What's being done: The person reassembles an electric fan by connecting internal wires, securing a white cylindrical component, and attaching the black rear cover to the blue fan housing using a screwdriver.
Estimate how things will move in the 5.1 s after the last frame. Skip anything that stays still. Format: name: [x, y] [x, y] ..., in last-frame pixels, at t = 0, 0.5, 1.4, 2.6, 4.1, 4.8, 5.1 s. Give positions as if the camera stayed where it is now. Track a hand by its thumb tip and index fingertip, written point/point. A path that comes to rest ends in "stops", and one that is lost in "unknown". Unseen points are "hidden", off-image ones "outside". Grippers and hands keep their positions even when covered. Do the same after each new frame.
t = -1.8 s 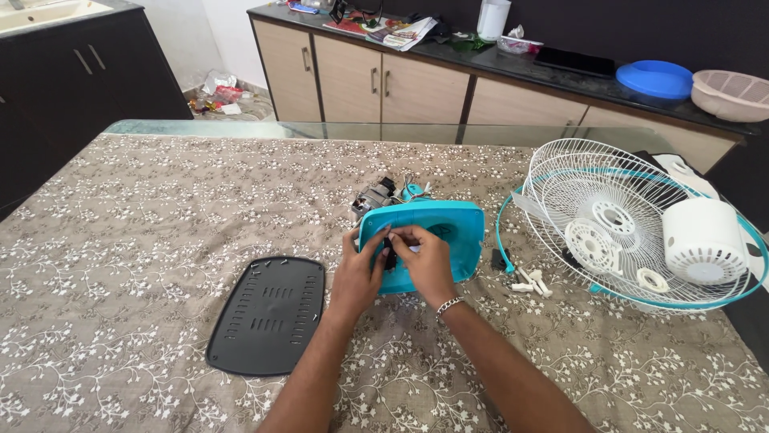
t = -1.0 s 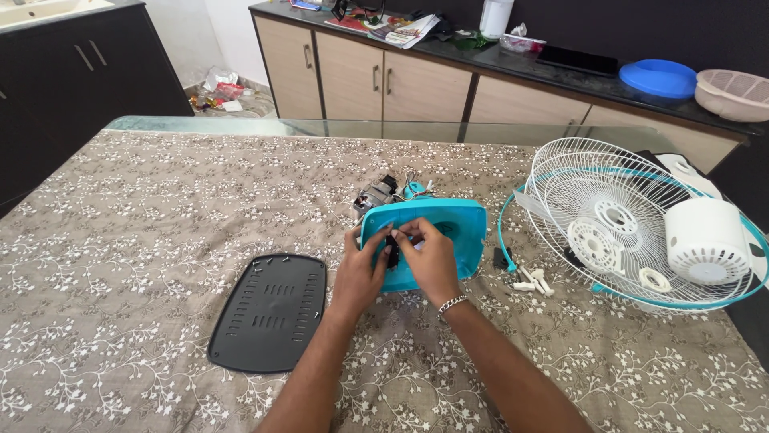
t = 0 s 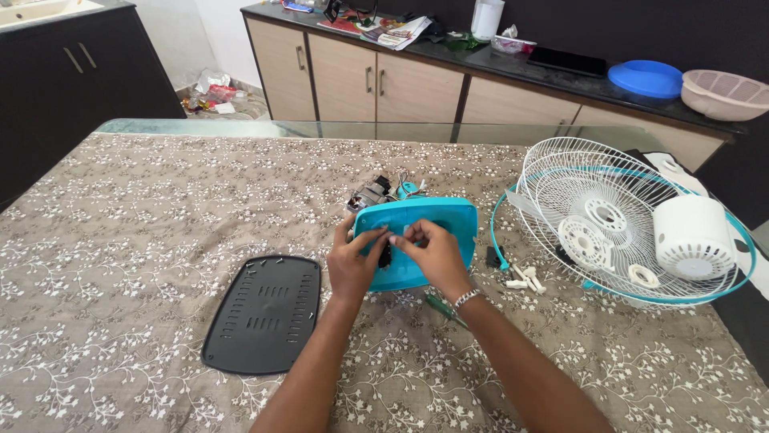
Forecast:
green screwdriver: [442, 309] [435, 303] [412, 244] [395, 264] [384, 242] [391, 244] [391, 244]
right hand: [394, 239]/[408, 241] [431, 319]/[441, 300] [410, 253]/[412, 238] [384, 271]/[398, 264] [390, 275]/[378, 261] [391, 276]/[384, 263] [388, 281]/[377, 268]

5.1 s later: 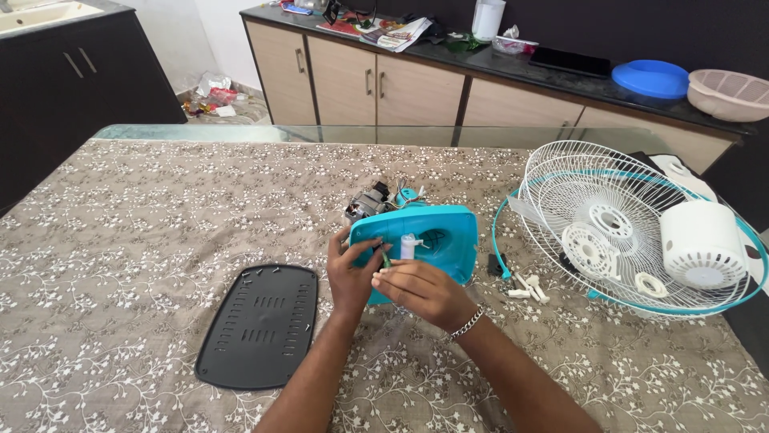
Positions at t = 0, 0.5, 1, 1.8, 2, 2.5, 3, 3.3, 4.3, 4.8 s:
right hand: [387, 295]/[375, 282] [386, 297]/[371, 287] [387, 297]/[371, 290] [385, 294]/[370, 286] [390, 288]/[376, 278] [383, 290]/[369, 280] [386, 282]/[392, 260] [395, 278]/[401, 259] [385, 293]/[384, 281] [383, 294]/[388, 283]

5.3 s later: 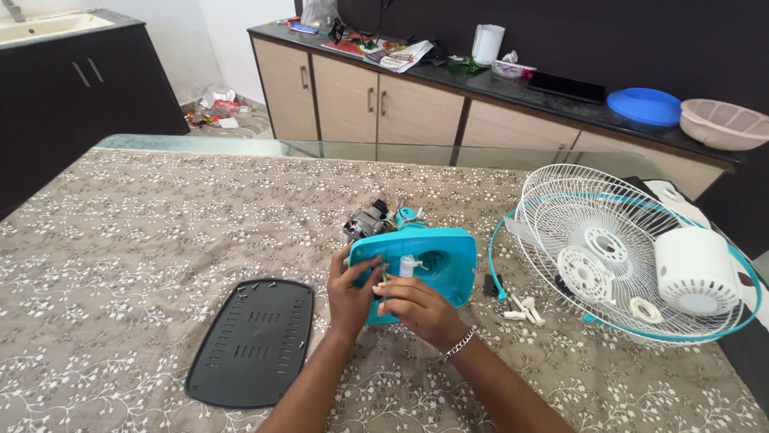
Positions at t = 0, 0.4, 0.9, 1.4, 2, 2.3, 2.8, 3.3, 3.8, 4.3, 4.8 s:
green screwdriver: [384, 278] [386, 281] [384, 278] [383, 276] [382, 274] [383, 274] [421, 270] [415, 306] [424, 300] [402, 324] [393, 334]
left hand: [380, 270]/[378, 257] [379, 270]/[377, 259] [382, 271]/[377, 259] [380, 268]/[375, 256] [379, 266]/[374, 254] [379, 266]/[375, 253] [383, 271]/[358, 249] [372, 289]/[343, 270] [393, 314]/[372, 289] [313, 347]/[303, 337] [304, 354]/[300, 346]
right hand: [381, 313]/[384, 303] [389, 307]/[380, 299] [383, 314]/[368, 308] [384, 310]/[370, 304] [386, 306]/[374, 302] [390, 302]/[374, 295] [412, 274]/[420, 263] [401, 304]/[407, 309] [425, 291]/[415, 300] [392, 326]/[393, 321] [382, 341]/[385, 332]

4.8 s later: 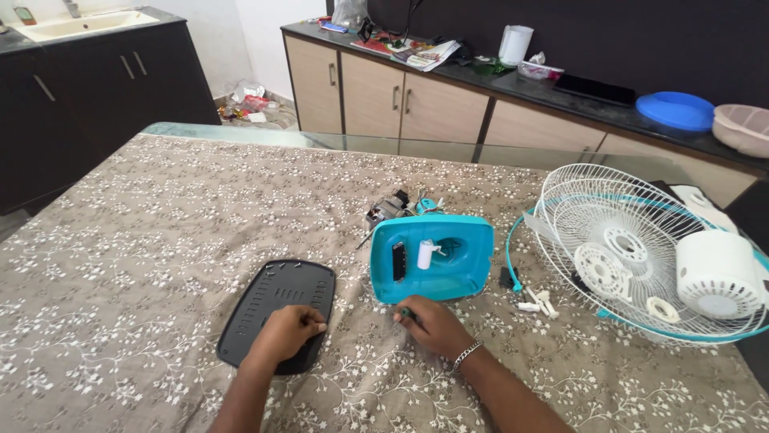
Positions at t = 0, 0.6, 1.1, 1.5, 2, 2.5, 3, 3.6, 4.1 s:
green screwdriver: [407, 314] [414, 302] [417, 294] [428, 286] [442, 277] [428, 284] [427, 283] stops
small metal screw: [324, 326] [332, 313] [393, 295] hidden hidden hidden hidden hidden hidden
left hand: [324, 327]/[320, 320] [334, 315]/[330, 313] [394, 301]/[393, 294] [393, 291]/[362, 265] [392, 291]/[385, 266] [403, 290]/[392, 267] [404, 289]/[398, 273] stops
right hand: [396, 319]/[400, 312] [399, 305]/[398, 302] [402, 298]/[395, 298] [413, 292]/[409, 290] [429, 278]/[422, 275] [416, 285]/[414, 282] [413, 282]/[413, 278] stops

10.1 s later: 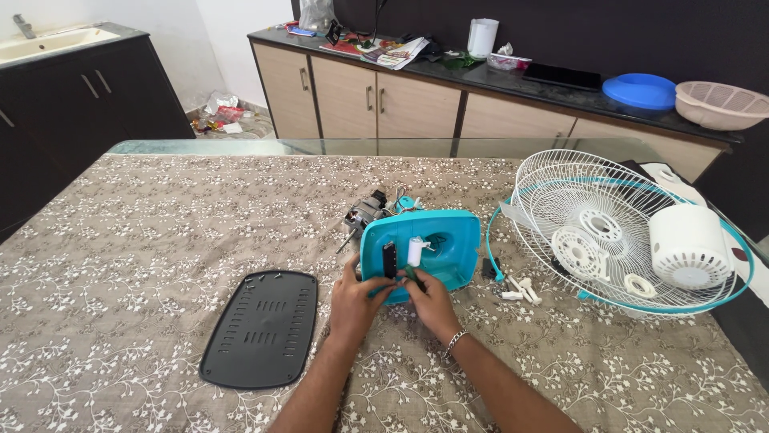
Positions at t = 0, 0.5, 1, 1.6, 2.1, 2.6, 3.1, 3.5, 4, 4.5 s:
green screwdriver: [413, 278] [413, 276] [413, 277] [413, 277] [412, 276] [412, 277] [411, 276] [411, 276] [434, 270] [436, 274]
left hand: [392, 292]/[389, 280] [394, 292]/[388, 281] [392, 290]/[387, 279] [394, 291]/[390, 280] [393, 292]/[391, 281] [394, 292]/[391, 281] [392, 292]/[388, 282] [391, 288]/[372, 263] stops
right hand: [407, 280]/[399, 274] [408, 279]/[400, 272] [408, 279]/[401, 271] [407, 279]/[401, 271] [407, 279]/[401, 269] [405, 280]/[399, 272] [406, 280]/[399, 271] [406, 280]/[399, 270] [431, 275]/[416, 266] [421, 277]/[424, 267]

